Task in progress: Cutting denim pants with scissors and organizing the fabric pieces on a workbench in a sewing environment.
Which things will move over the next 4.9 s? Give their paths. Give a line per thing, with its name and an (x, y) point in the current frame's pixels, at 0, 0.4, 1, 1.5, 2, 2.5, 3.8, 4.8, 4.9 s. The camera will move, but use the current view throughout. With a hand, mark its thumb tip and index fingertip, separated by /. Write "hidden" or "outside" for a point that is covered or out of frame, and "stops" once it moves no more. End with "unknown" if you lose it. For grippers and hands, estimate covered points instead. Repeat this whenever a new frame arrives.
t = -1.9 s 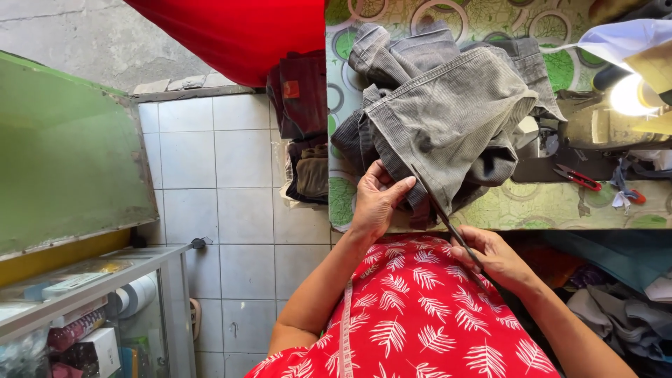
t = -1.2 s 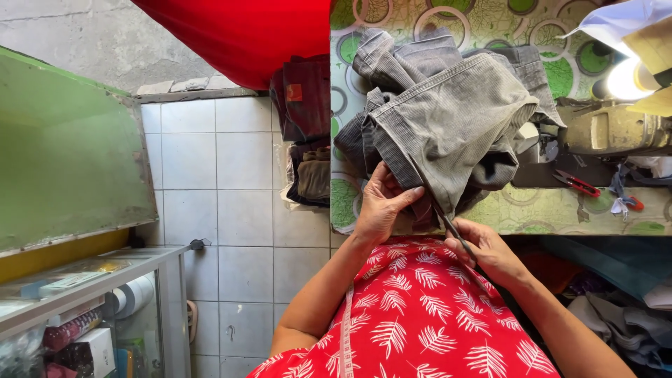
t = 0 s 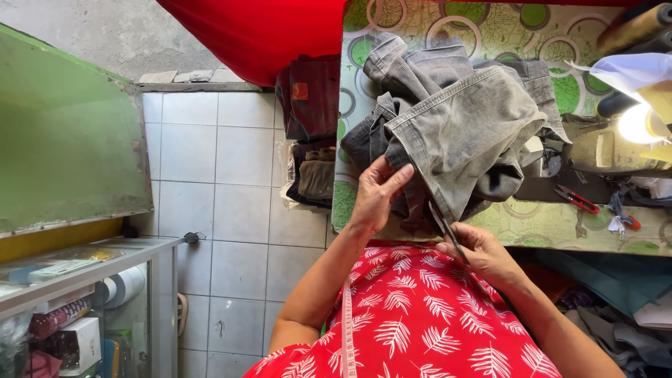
grey denim pants: (457, 128) (458, 129) (454, 130) (457, 129) (455, 127) (456, 124) (463, 130) (560, 151) (560, 151)
large black scissors: (441, 215) (437, 210) (435, 209) (441, 210) (445, 202) (449, 195) (448, 205) (521, 209) (521, 209)
grey fabric strip: hidden hidden hidden hidden hidden hidden (402, 196) (562, 267) (571, 255)
left hand: (411, 168)/(405, 152) (410, 172)/(398, 147) (417, 185)/(392, 146) (407, 165)/(399, 147) (415, 170)/(397, 142) (420, 178)/(401, 142) (407, 190)/(400, 159) (616, 249)/(648, 263) (619, 216)/(647, 217)
right hand: (436, 247)/(443, 251) (436, 240)/(444, 245) (435, 234)/(441, 239) (441, 241)/(450, 245) (443, 227)/(455, 231) (452, 224)/(464, 224) (442, 227)/(452, 228) (486, 289)/(484, 282) (509, 284)/(507, 280)

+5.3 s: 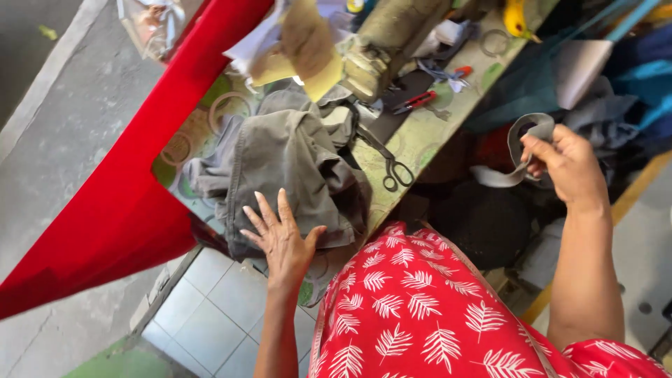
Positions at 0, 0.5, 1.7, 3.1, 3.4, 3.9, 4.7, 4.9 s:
grey denim pants: (281, 176) (273, 184) (274, 174) (167, 268) (174, 230) (252, 187) (247, 173) (244, 171)
left hand: (323, 229)/(281, 192) (258, 219)/(254, 216) (176, 206)/(163, 231) outside (77, 354)/(46, 367) (223, 262)/(227, 259) (201, 227)/(187, 226) (208, 219)/(193, 213)
right hand: (527, 137)/(532, 148) (429, 146)/(423, 133) (377, 186)/(377, 153) (240, 300)/(232, 290) (190, 130)/(191, 140) (289, 133)/(292, 124) (264, 114)/(271, 117) (273, 112)/(279, 113)

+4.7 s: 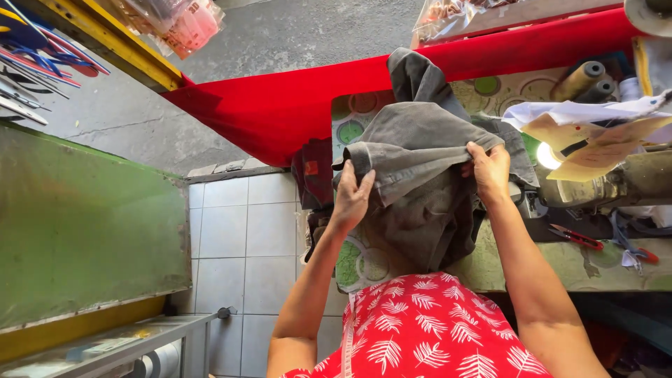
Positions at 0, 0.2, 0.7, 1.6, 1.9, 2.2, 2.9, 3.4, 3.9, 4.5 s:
grey denim pants: (425, 168) (426, 165) (424, 163) (421, 160) (421, 164) (423, 166) (438, 168) (446, 170) (445, 169) (432, 173)
large black scissors: (520, 254) (520, 254) (520, 254) (520, 254) (520, 254) (520, 254) (520, 254) (520, 254) (525, 251) (519, 272)
left hand: (370, 173)/(355, 162) (389, 175)/(378, 160) (390, 175)/(388, 166) (372, 176)/(366, 173) (387, 185)/(381, 173) (383, 196)/(379, 187) (403, 212)/(396, 201) (413, 214)/(404, 203) (416, 219)/(404, 205) (402, 214)/(397, 205)
right hand: (471, 142)/(473, 148) (475, 145)/(476, 149) (477, 138)/(480, 143) (479, 141)/(488, 154) (474, 142)/(480, 148) (473, 150)/(477, 154) (601, 269)/(608, 252) (540, 274)/(547, 275) (522, 284)/(533, 276) (516, 304)/(516, 300)

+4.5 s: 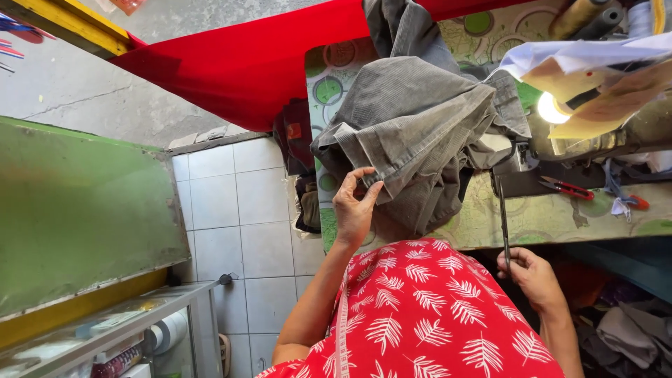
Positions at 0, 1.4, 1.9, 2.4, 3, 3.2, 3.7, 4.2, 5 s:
grey denim pants: (410, 134) (395, 129) (383, 127) (385, 127) (385, 127) (387, 126) (386, 125) (389, 125) (402, 126)
large black scissors: (504, 231) (439, 219) (441, 216) (435, 223) (419, 229) (416, 228) (413, 226) (414, 226) (450, 221)
left hand: (379, 182)/(372, 173) (379, 186)/(370, 176) (364, 169)/(362, 161) (363, 169)/(368, 164) (374, 191)/(380, 190) (385, 199)/(389, 197) (381, 200)/(386, 199) (384, 199)/(387, 198) (385, 189)/(388, 184)
right hand: (501, 261)/(501, 258) (445, 250)/(447, 252) (447, 248)/(449, 249) (448, 259)/(454, 265) (437, 256)/(452, 272) (432, 248)/(448, 268) (426, 250)/(444, 261) (426, 254)/(448, 262) (473, 249)/(481, 258)

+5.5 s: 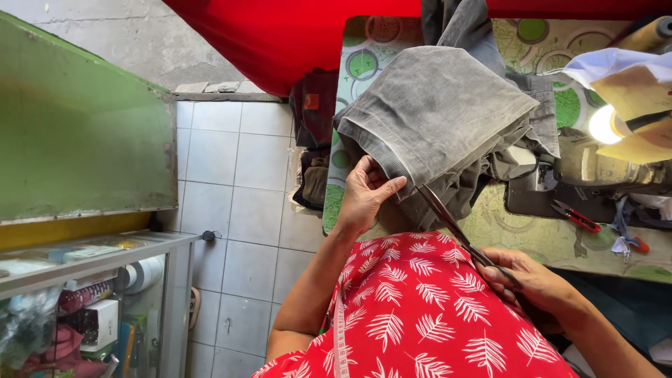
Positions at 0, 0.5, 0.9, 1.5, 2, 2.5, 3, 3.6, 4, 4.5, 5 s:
grey denim pants: (439, 122) (437, 127) (435, 125) (431, 121) (423, 122) (423, 120) (426, 118) (425, 117) (427, 119) (415, 118) (415, 117)
large black scissors: (460, 236) (449, 228) (441, 223) (444, 223) (442, 217) (442, 222) (440, 222) (429, 214) (426, 215) (422, 201) (418, 197)
left hand: (404, 179)/(393, 161) (401, 179)/(392, 159) (396, 166)/(385, 160) (401, 177)/(389, 156) (402, 185)/(384, 165) (385, 174)/(379, 167) (391, 185)/(383, 169) (399, 189)/(387, 173) (382, 169)/(380, 160) (384, 174)/(377, 162) (390, 185)/(380, 172)
right hand: (482, 271)/(467, 272) (467, 259)/(467, 265) (443, 256)/(451, 259) (452, 256)/(461, 259) (451, 252)/(457, 250) (455, 254)/(476, 258) (452, 252)/(462, 257) (427, 245)/(442, 250) (421, 248)/(438, 252) (431, 228)/(443, 233) (429, 222)/(443, 229)

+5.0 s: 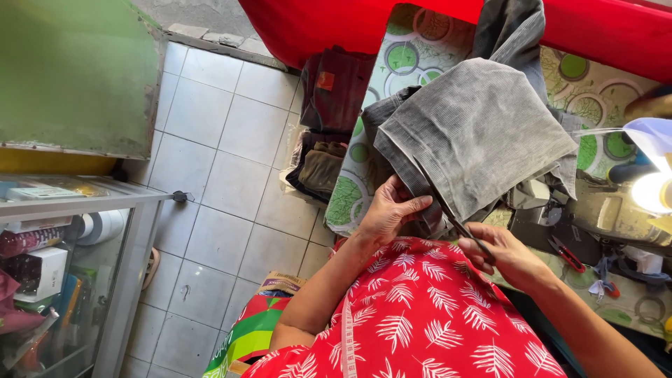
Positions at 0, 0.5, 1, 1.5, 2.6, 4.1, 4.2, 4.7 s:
large black scissors: (452, 215) (457, 225) (453, 235) (450, 233) (456, 229) (456, 225) (458, 227) (496, 255)
left hand: (430, 198)/(420, 182) (409, 171)/(411, 169) (403, 163)/(399, 156) (391, 175)/(391, 170) (410, 190)/(398, 157) (431, 223)/(422, 183) (432, 225)/(422, 186) (378, 165)/(372, 158)
right hand: (459, 243)/(470, 253) (457, 256)/(469, 259) (452, 264)/(464, 267) (453, 263)/(464, 265) (461, 259)/(477, 261) (455, 250)/(466, 253) (454, 251)/(466, 255) (499, 269)/(497, 266)

